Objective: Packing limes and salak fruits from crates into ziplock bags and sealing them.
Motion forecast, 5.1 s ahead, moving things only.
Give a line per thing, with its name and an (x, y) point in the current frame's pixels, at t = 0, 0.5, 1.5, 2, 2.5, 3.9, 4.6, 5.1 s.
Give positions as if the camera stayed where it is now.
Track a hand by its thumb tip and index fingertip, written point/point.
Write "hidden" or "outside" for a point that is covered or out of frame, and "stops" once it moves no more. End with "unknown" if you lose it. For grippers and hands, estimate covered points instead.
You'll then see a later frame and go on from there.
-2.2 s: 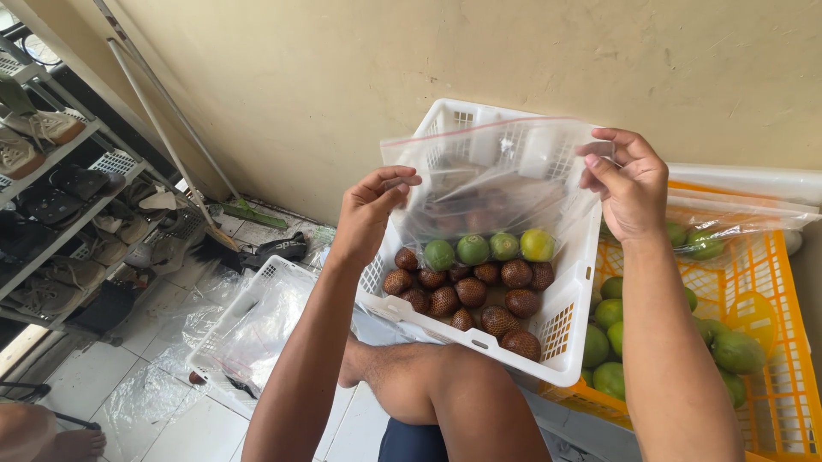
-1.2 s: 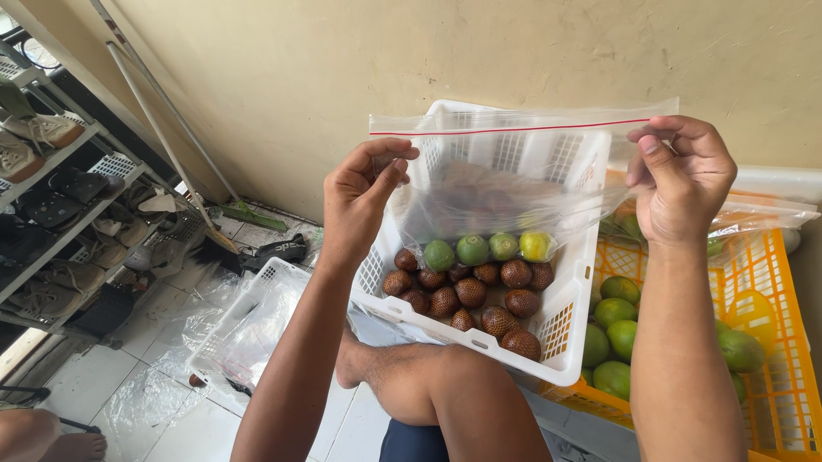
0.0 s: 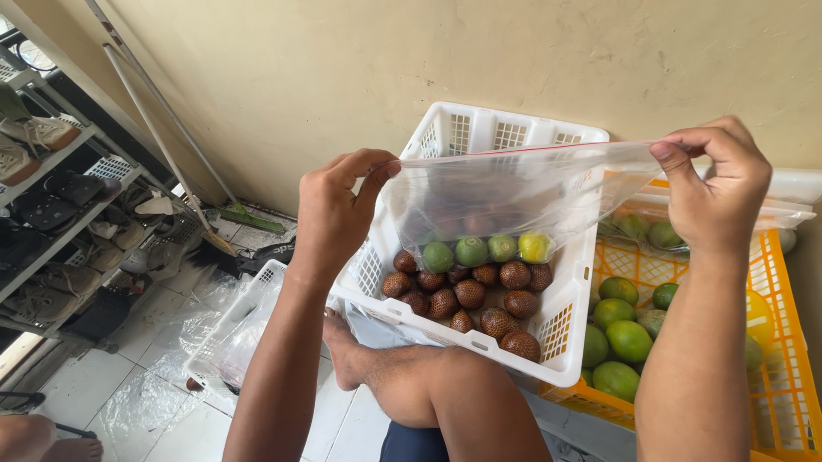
clear ziplock bag of limes: (501, 205) (499, 208) (496, 207) (492, 213) (492, 205) (491, 218) stops
left hand: (392, 165)/(394, 167) (384, 167)/(384, 165) (397, 184)/(393, 162) (391, 172)/(393, 186) (386, 172)/(395, 170) (399, 182)/(414, 180) (416, 199)/(417, 172) (410, 177)/(410, 173)
right hand: (655, 136)/(665, 145) (660, 139)/(680, 130) (625, 173)/(634, 137) (624, 148)/(634, 142) (628, 138)/(639, 123) (614, 156)/(615, 149) (596, 175)/(598, 146) (592, 163)/(586, 154)

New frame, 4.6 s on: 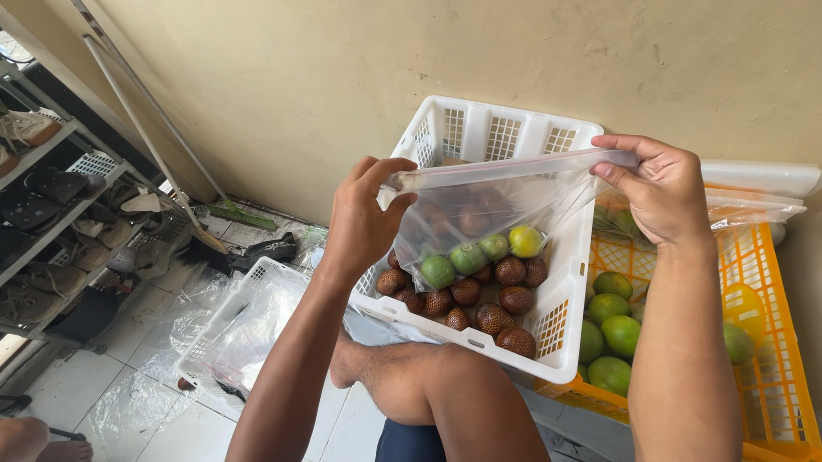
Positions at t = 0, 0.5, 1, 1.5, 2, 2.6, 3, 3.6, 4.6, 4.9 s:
clear ziplock bag of limes: (485, 216) (487, 210) (483, 216) (494, 222) (508, 220) (502, 228) (507, 225) (499, 236) (493, 235) (480, 236)
left hand: (412, 196)/(413, 168) (406, 173)/(406, 169) (395, 180)/(403, 185) (498, 184)/(478, 203) (493, 172)/(488, 188) (490, 197)/(490, 188) (486, 199)/(482, 203) (503, 223)/(470, 207) (480, 227)/(470, 213) (457, 221)/(438, 215)
right hand: (594, 171)/(596, 141) (590, 158)/(583, 149) (598, 156)/(596, 148) (589, 156)/(589, 150) (534, 194)/(544, 159) (524, 191)/(519, 188) (523, 195)/(512, 192) (517, 213)/(514, 204) (513, 224)/(505, 207) (508, 208)/(507, 211)

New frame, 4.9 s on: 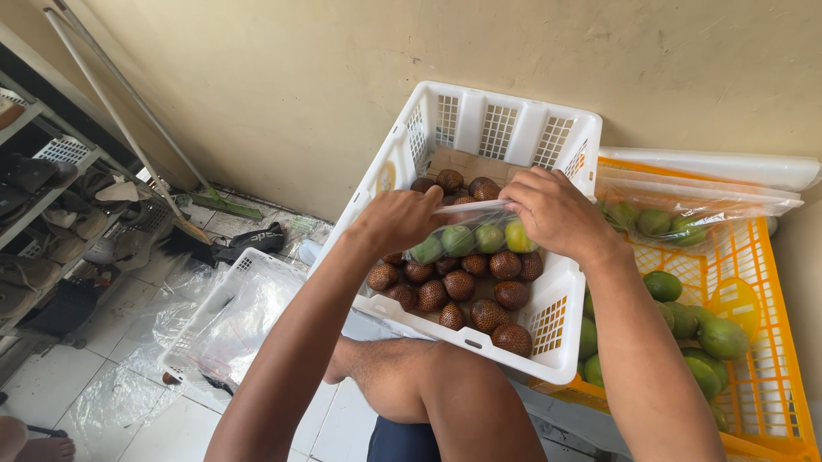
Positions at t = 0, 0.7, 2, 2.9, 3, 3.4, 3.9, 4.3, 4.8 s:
clear ziplock bag of limes: (475, 231) (495, 233) (488, 230) (483, 236) (478, 238) (480, 238) (482, 244) (473, 257) (469, 261)
left hand: (452, 215)/(431, 209) (496, 218)/(484, 209) (476, 227)/(467, 200) (460, 208)/(444, 219) (469, 213)/(444, 228) (469, 233)/(446, 220) (460, 228)/(458, 224) (476, 228)/(455, 247) (483, 246)/(453, 249)
right hand: (505, 201)/(503, 205) (514, 207)/(493, 206) (525, 219)/(513, 183) (510, 216)/(495, 209) (494, 231)/(490, 214) (499, 227)/(493, 220) (502, 226)/(488, 226) (492, 242)/(487, 226) (493, 251)/(484, 235)

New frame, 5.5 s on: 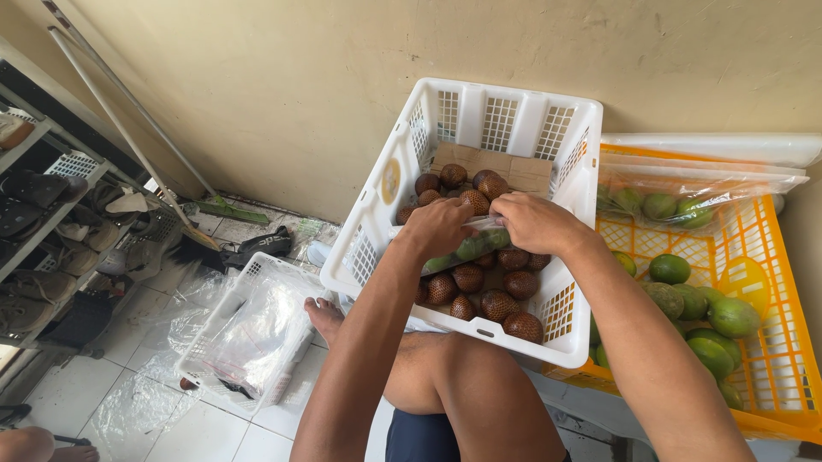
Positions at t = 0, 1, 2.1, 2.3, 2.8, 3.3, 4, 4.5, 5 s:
clear ziplock bag of limes: (478, 241) (482, 233) (478, 257) (477, 255) (474, 255) (513, 191) (685, 212) (663, 222) (644, 223)
left hand: (472, 230)/(472, 218) (470, 225)/(460, 212) (488, 254)/(461, 236) (490, 260)/(461, 231) (490, 255)/(460, 233) (433, 170)/(417, 139) (433, 155)/(426, 149) (437, 155)/(431, 161) (445, 158)/(436, 169)
right hand: (503, 218)/(495, 222) (503, 223)/(500, 220) (477, 225)/(495, 242) (477, 224)/(502, 241) (479, 221)/(484, 225) (555, 175)/(552, 166) (745, 197)/(726, 196) (668, 206)/(686, 226) (654, 208)/(670, 213)

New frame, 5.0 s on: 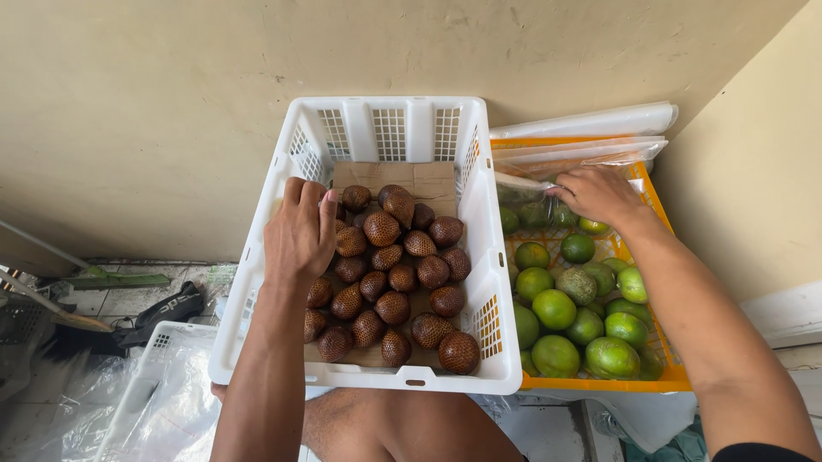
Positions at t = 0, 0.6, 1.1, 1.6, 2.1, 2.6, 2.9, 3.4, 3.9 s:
left hand: (327, 192)/(324, 202) (343, 202)/(338, 215) (346, 204)/(338, 220) (347, 204)/(341, 221) (347, 206)/(341, 225) (358, 244)/(342, 262) (358, 271)/(340, 284) stops
right hand: (551, 191)/(566, 192) (566, 226)/(571, 232) (562, 233)/(565, 230) (496, 242)/(491, 236) (565, 223)/(576, 230) (575, 230)/(590, 240) (576, 228)/(582, 234) (577, 232)/(589, 243) (563, 252)/(587, 250)

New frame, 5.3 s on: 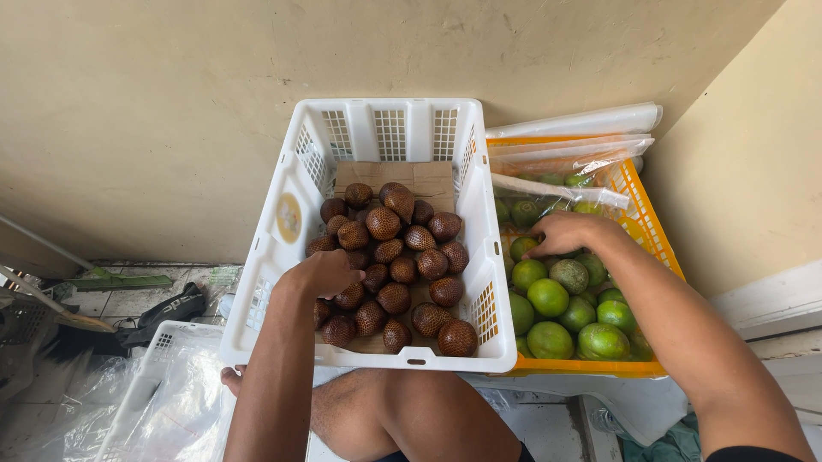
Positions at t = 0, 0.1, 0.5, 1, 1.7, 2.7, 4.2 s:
light green lime: (523, 248) (522, 247) (523, 243) (523, 244) (531, 240) (531, 274) hidden
left hand: (362, 272)/(344, 285) (362, 273)/(343, 286) (361, 273)/(345, 281) (360, 273)/(344, 279) (361, 274)/(345, 282) (369, 280)/(345, 288) (360, 235)/(355, 245)
right hand: (520, 257)/(533, 242) (519, 255)/(533, 242) (516, 233)/(533, 238) (509, 251)/(530, 240) (527, 249)/(536, 226) (643, 286)/(655, 277) (479, 94)/(476, 94)

